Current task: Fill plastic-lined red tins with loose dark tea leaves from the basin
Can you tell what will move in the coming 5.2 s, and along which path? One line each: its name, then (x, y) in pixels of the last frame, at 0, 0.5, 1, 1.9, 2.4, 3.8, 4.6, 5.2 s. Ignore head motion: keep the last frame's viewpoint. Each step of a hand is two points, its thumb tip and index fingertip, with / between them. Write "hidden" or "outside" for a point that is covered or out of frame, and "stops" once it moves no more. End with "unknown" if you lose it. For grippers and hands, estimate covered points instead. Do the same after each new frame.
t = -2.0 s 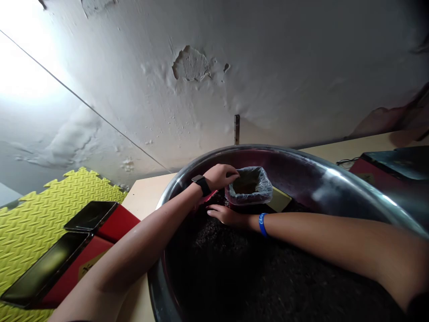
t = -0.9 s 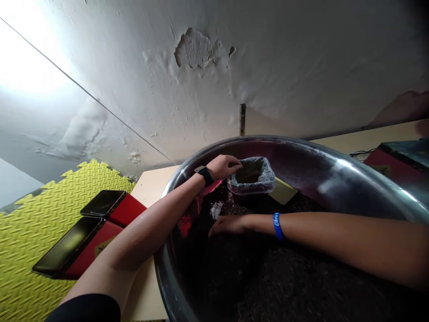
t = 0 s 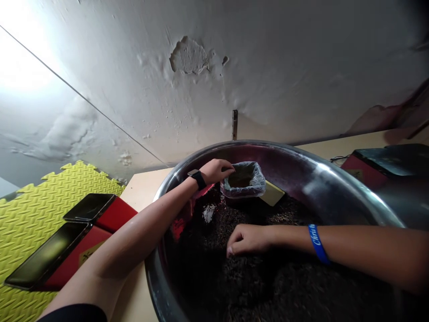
handful of dark tea leaves: hidden hidden hidden hidden (232, 260) (232, 169) (236, 170) (237, 167)
left hand: (233, 171)/(235, 172) (233, 171)/(236, 172) (234, 171)/(235, 172) (232, 171)/(235, 171) (233, 171)/(235, 171) (226, 175)/(226, 175) (228, 173)/(228, 175) (228, 173)/(230, 174)
right hand: (231, 252)/(229, 260) (262, 269)/(252, 276) (310, 275)/(281, 252) (244, 315)/(226, 266) (235, 279)/(226, 258) (224, 180)/(225, 177) (230, 176)/(232, 174) (233, 173)/(235, 172)

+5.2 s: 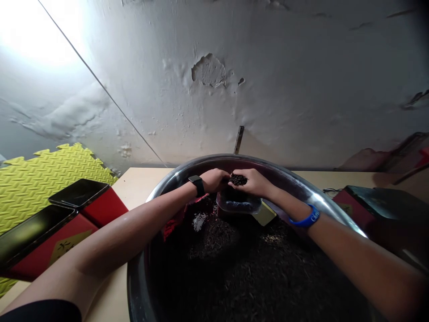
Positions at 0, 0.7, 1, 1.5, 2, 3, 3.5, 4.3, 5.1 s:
right hand: (233, 185)/(235, 184) (234, 184)/(236, 183) (234, 186)/(235, 185) (234, 185)/(236, 186) (235, 184)/(234, 185) (229, 187)/(231, 186) (225, 195)/(229, 188) (221, 200)/(225, 205) (210, 213)/(214, 211)

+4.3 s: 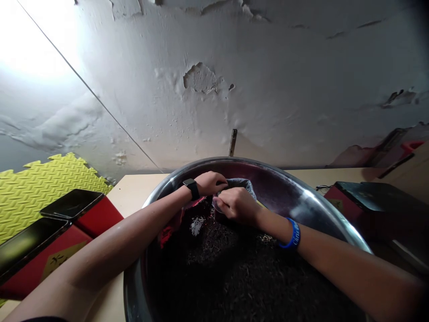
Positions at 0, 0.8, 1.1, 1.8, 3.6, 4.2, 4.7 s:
clear plastic liner bag: (237, 191) (235, 191) (230, 197) (234, 191) (235, 194) (232, 196) (235, 194)
right hand: (215, 202)/(220, 207) (205, 216)/(209, 213) (225, 192)/(227, 190) (213, 216)/(210, 216) (220, 258)/(214, 259) (226, 194)/(226, 196) (224, 254)/(218, 256)

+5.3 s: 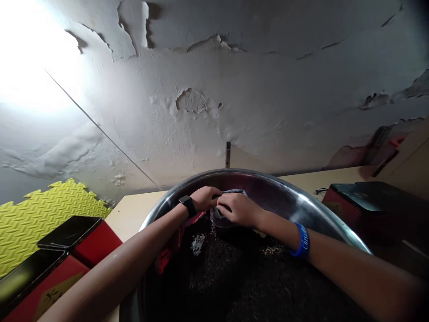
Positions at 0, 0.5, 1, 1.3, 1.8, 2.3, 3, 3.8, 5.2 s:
right hand: (220, 209)/(219, 211) (217, 289)/(226, 292) (225, 203)/(226, 203) (211, 268)/(211, 259) (197, 240)/(204, 239) (211, 217)/(212, 216) (197, 242)/(204, 245) (204, 252)/(203, 244) (218, 205)/(220, 207)

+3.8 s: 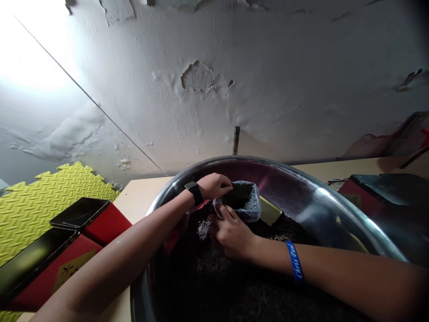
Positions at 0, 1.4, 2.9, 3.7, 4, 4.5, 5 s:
left hand: (233, 188)/(233, 189) (228, 188)/(231, 188) (227, 185)/(229, 186) (229, 188)/(241, 182) (233, 190)/(241, 184) (233, 190)/(237, 187) (232, 190)/(236, 187)
right hand: (213, 237)/(212, 229) (228, 192)/(229, 194) (228, 196)/(228, 196) (209, 289)/(217, 277) (208, 230)/(216, 228) (208, 272)/(208, 259) outside/(215, 309)

